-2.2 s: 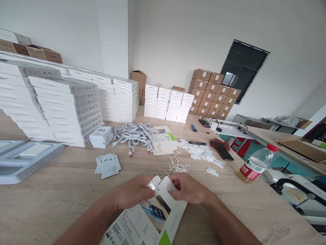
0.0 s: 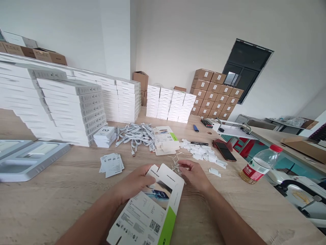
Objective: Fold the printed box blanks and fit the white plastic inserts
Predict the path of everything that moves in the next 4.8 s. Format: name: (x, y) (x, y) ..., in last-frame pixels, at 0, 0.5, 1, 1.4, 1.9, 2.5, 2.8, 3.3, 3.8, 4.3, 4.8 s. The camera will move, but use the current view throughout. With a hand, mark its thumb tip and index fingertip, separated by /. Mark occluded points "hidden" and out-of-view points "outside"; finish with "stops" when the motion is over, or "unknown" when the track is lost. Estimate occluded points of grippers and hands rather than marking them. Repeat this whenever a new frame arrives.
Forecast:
printed white and green retail box: (149, 210) (147, 215) (152, 217) (153, 221) (153, 222) (152, 225) (153, 224) (154, 224) (155, 223) (157, 219) (160, 221)
white plastic hang tab: (215, 172) (215, 172) (211, 173) (208, 174) (153, 180) (157, 182) (156, 182) (156, 181) (157, 183) (153, 176) (156, 176)
left hand: (157, 181)/(162, 174) (157, 184)/(159, 176) (157, 188)/(163, 175) (162, 188)/(163, 189) (163, 178)/(163, 190) (162, 186)/(155, 191) (161, 186)/(153, 192) (160, 186)/(152, 191) (160, 187)/(152, 192) (161, 175)/(155, 189) (165, 174)/(159, 189)
right hand: (178, 167)/(177, 163) (189, 167)/(185, 163) unknown

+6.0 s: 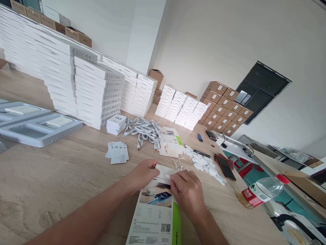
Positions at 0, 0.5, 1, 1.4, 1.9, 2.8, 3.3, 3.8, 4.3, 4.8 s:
printed white and green retail box: (154, 210) (157, 209) (161, 208) (162, 206) (163, 204) (161, 204) (159, 205) (159, 206) (155, 208) (158, 207)
white plastic hang tab: (166, 176) (168, 176) (169, 176) (170, 174) (170, 174) (170, 175) (169, 173) (170, 172) (170, 180) (172, 182)
right hand: (176, 178)/(171, 183) (178, 181)/(174, 188) (178, 181)/(176, 187) (178, 179)/(174, 184) (177, 175)/(170, 173) (173, 178)/(173, 180) (175, 178)/(173, 179) (177, 174)/(176, 173) (171, 181)/(173, 173) (176, 187)/(174, 176)

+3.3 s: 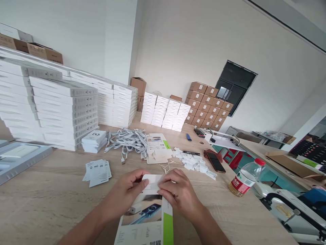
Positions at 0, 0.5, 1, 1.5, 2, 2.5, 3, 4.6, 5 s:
printed white and green retail box: (144, 223) (144, 225) (141, 228) (144, 226) (144, 226) (147, 225) (151, 224) (148, 204) (150, 187)
white plastic hang tab: (153, 185) (154, 183) (156, 192) (158, 194) (157, 193) (158, 191) (160, 189) hidden hidden
left hand: (151, 180)/(152, 184) (151, 178)/(153, 183) (152, 188)/(149, 190) (153, 189)/(152, 187) (152, 190)/(151, 189) (154, 184)/(151, 187) (156, 182)/(151, 189) unknown
right hand: (160, 188)/(158, 190) (162, 184)/(161, 183) (157, 193)/(159, 183) (162, 198)/(161, 186) (161, 194)/(161, 185) (162, 189)/(164, 186) (164, 187)/(165, 182) (169, 173)/(170, 179) (166, 177)/(155, 183)

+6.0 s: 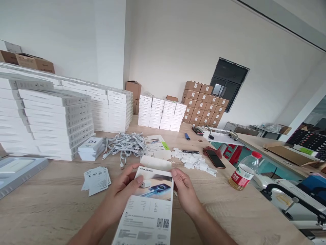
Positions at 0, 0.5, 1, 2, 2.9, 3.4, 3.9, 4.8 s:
printed white and green retail box: (149, 206) (147, 214) (150, 216) (149, 210) (149, 214) (151, 217) (142, 233) (142, 199)
white plastic hang tab: hidden hidden hidden (164, 174) (163, 180) (167, 182) (171, 215) hidden
left hand: (144, 173)/(144, 162) (149, 182)/(155, 174) (153, 187)/(159, 177) (148, 180)/(151, 170) (149, 185)/(153, 174) (151, 187)/(155, 176) (147, 229)/(160, 207) (128, 178)/(132, 173)
right hand: (172, 170)/(166, 176) (168, 177)/(167, 177) (170, 173)/(171, 179) (166, 179)/(166, 184) (164, 182)/(161, 184) (168, 174)/(164, 185) unknown

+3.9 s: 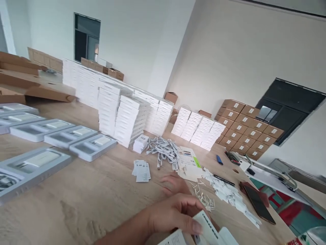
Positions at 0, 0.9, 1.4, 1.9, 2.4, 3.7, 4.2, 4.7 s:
printed white and green retail box: (196, 235) (189, 203) (182, 177) (184, 180) (182, 166) hidden hidden hidden
small white instruction leaflet: hidden (185, 165) (228, 189) (206, 200) (191, 173) hidden hidden hidden
white plastic tray with charger and cable: (28, 169) (28, 169) hidden hidden hidden outside (25, 191) (181, 167)
left hand: (206, 234)/(211, 221) (180, 178)/(179, 175) (170, 166)/(169, 170) (173, 170)/(173, 174) (169, 166)/(171, 168) unknown

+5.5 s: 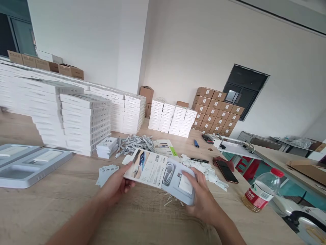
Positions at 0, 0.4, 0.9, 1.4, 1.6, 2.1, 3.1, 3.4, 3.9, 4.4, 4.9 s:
printed white and green retail box: (148, 168) (159, 166) (173, 190) (170, 197) (169, 199) (158, 209) (152, 214) (157, 220) (159, 224) stops
white plastic hang tab: (127, 160) (136, 167) (154, 214) (163, 225) (163, 226) hidden hidden hidden hidden hidden hidden
white plastic tray with charger and cable: (179, 181) (181, 164) (190, 168) (174, 177) (174, 179) hidden hidden hidden hidden hidden hidden
left hand: (135, 162)/(138, 170) (148, 170)/(151, 171) (157, 191)/(164, 174) (158, 187)/(154, 167) (157, 190)/(161, 179) (156, 182)/(158, 172) (157, 183)/(160, 177) (161, 189)/(163, 184) (162, 194)/(163, 182) (163, 196)/(166, 184) (165, 199)/(168, 189)
right hand: (187, 201)/(182, 173) (185, 185)/(195, 165) (194, 183)/(202, 161) (189, 191)/(193, 178) (189, 190)/(189, 179) (182, 192)/(187, 170) (176, 193)/(176, 194) (177, 191)/(179, 200) (170, 202)/(167, 200) (170, 198)/(168, 202) (168, 203)/(166, 204)

